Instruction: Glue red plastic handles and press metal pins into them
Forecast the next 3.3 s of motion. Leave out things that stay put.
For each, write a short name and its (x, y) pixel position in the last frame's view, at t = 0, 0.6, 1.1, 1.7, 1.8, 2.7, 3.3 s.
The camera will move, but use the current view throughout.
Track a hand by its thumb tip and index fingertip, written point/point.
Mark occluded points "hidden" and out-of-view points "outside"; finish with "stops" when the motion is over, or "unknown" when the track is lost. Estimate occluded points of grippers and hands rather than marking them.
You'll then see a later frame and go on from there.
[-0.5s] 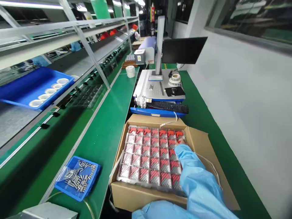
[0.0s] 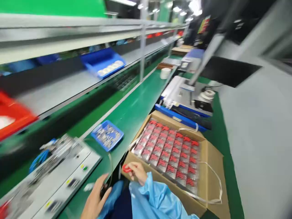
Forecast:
red plastic handle: (127, 168) outside outside outside outside outside outside
white glue bottle with blue label: (89, 187) (78, 181) (41, 188) outside outside outside (46, 192)
right hand: (129, 159)/(128, 168) (79, 181)/(82, 174) (40, 193)/(56, 184) outside/(14, 206) outside/(14, 206) outside/(15, 207) (48, 194)/(59, 185)

